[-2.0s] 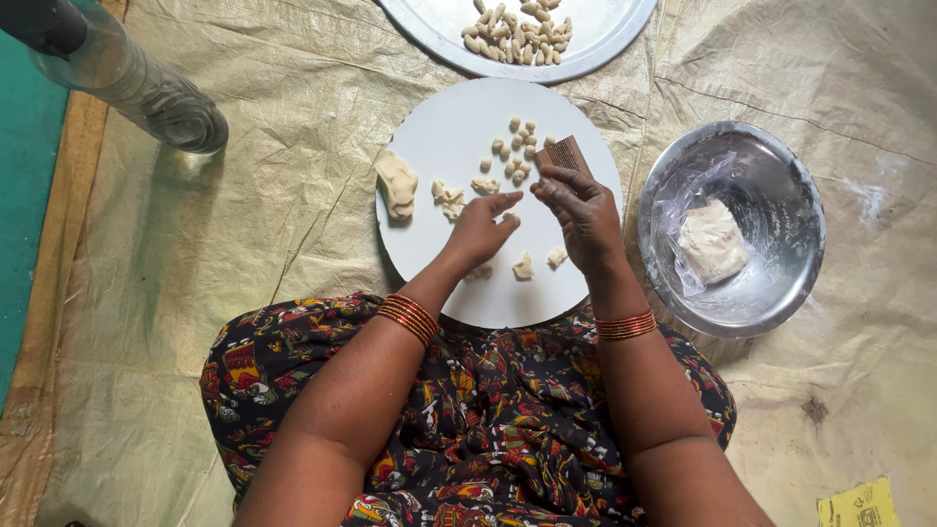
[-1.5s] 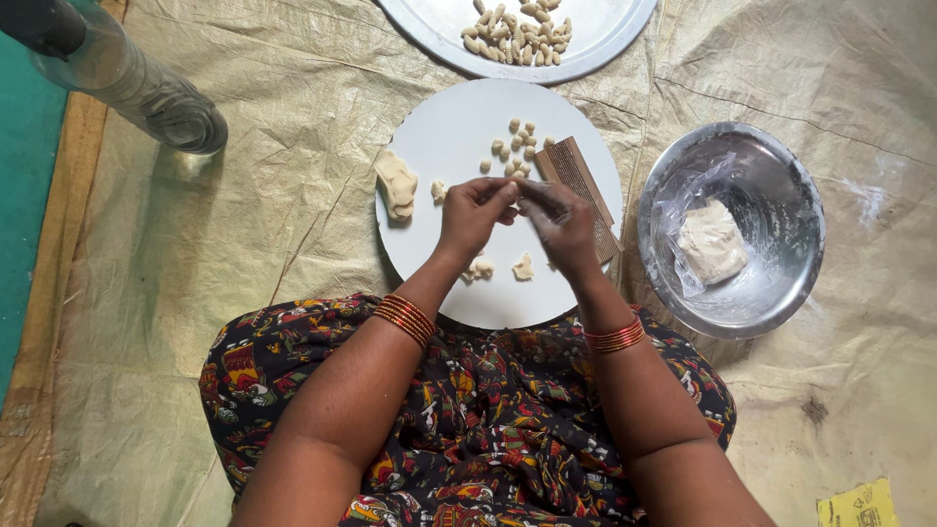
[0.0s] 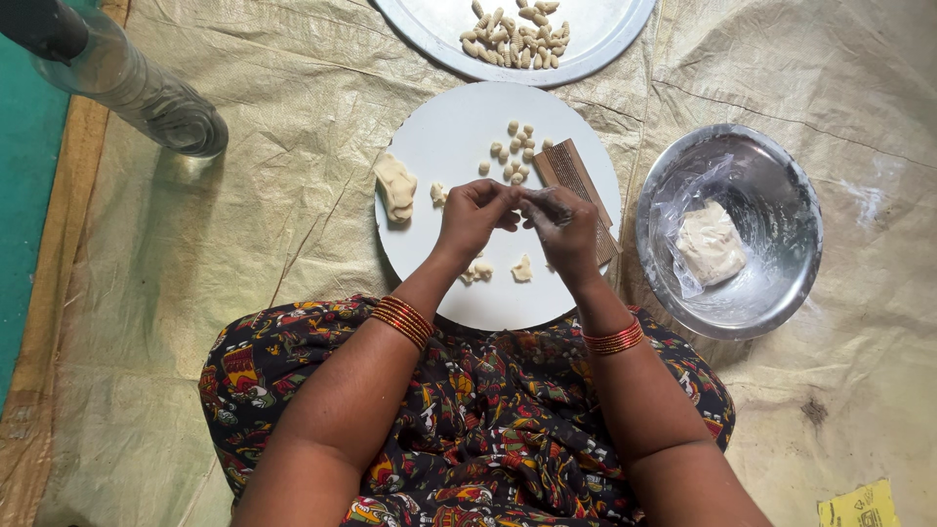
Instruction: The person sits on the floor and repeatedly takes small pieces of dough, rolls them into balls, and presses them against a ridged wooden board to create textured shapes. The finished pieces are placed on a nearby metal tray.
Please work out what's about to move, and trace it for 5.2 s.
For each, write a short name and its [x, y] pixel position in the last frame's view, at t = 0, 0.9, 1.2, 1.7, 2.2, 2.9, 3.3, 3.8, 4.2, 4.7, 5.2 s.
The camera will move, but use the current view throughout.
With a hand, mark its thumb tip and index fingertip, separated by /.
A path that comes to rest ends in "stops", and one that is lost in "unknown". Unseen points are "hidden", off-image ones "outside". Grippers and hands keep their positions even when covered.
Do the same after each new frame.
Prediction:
small dough piece: [518, 195] [517, 192] [526, 191] [515, 197] [509, 195] [498, 196] [476, 215] [461, 200] [467, 208] [543, 185] hidden
left hand: [516, 190]/[519, 196] [515, 195]/[518, 189] [521, 197]/[518, 192] [512, 196]/[507, 191] [510, 193]/[516, 183] [494, 196]/[489, 169] [468, 158]/[478, 152] [407, 137]/[436, 113] [405, 148]/[439, 124] [442, 153]/[455, 144] [450, 148]/[454, 146]
right hand: [522, 202]/[521, 198] [520, 211]/[520, 185] [529, 200]/[530, 182] [520, 205]/[521, 197] [517, 207]/[513, 209] [510, 204]/[508, 193] [477, 226]/[476, 216] [470, 249]/[464, 197] [471, 238]/[470, 202] [543, 190]/[539, 182] [505, 235]/[505, 227]

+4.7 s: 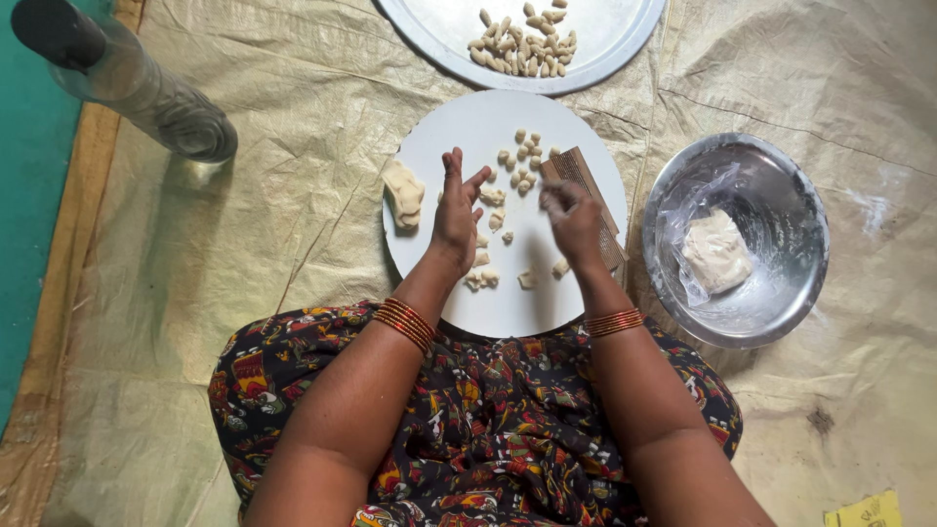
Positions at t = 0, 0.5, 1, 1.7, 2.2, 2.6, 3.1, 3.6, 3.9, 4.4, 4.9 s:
small dough piece: [508, 237] [506, 241] [488, 238] [505, 214] [515, 210] [491, 217] hidden hidden hidden hidden [467, 214]
left hand: [444, 158]/[458, 150] [452, 154]/[456, 151] [470, 158]/[468, 157] [505, 209]/[504, 203] [493, 240]/[497, 237] [471, 169]/[488, 160] [405, 162]/[452, 136] [406, 162]/[450, 138] [412, 163]/[457, 142] [406, 151]/[446, 135] [414, 148]/[457, 133]
right hand: [545, 195]/[541, 187] [507, 240]/[507, 232] [486, 244]/[485, 237] [505, 216]/[509, 210] [516, 212]/[514, 199] [504, 218]/[499, 211] [468, 288]/[472, 199] [472, 298]/[466, 210] [471, 294]/[473, 206] [468, 302]/[464, 214] [469, 272]/[472, 196]

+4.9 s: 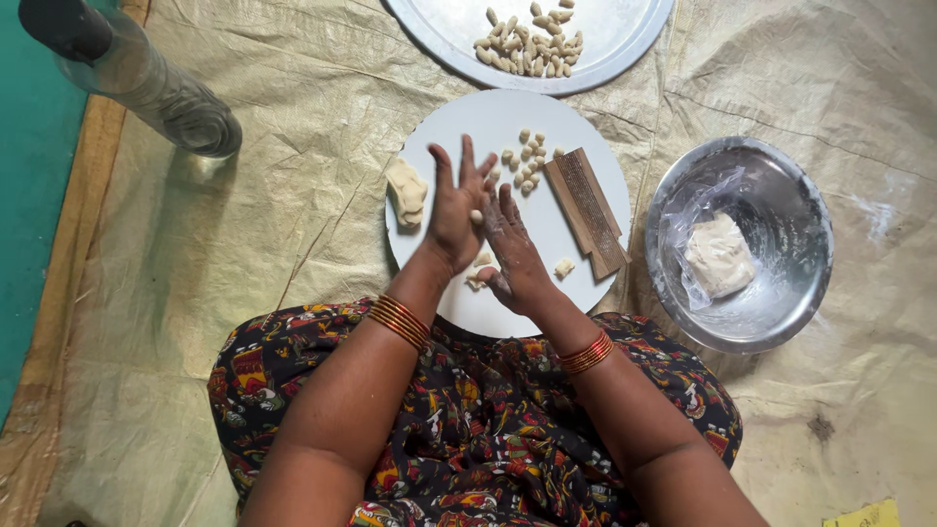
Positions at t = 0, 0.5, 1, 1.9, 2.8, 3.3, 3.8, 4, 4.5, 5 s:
small dough piece: hidden [500, 238] [503, 239] [471, 213] stops
left hand: [424, 150]/[467, 135] [446, 156]/[457, 152] [452, 156]/[459, 158] [415, 155]/[463, 130] [417, 152]/[473, 133] [397, 150]/[453, 128] [390, 154]/[448, 116] [424, 164]/[483, 144] [403, 153]/[464, 122] [398, 149]/[478, 131]
right hand: [476, 275]/[481, 199] [512, 223]/[509, 213] [506, 240]/[515, 235] [469, 297]/[471, 208] [481, 294]/[476, 205] [466, 308]/[464, 217] [460, 310]/[467, 212] [468, 294]/[485, 195] [466, 310]/[467, 210] [485, 246]/[464, 214]

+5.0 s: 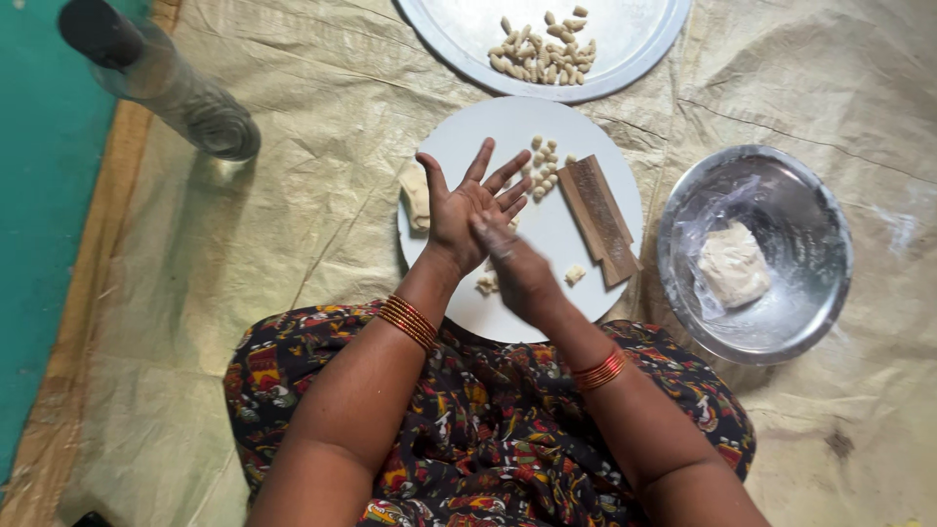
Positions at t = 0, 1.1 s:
left hand: [413, 155]/[490, 139] [535, 213]/[533, 204]
right hand: [496, 251]/[475, 219] [538, 218]/[541, 214]

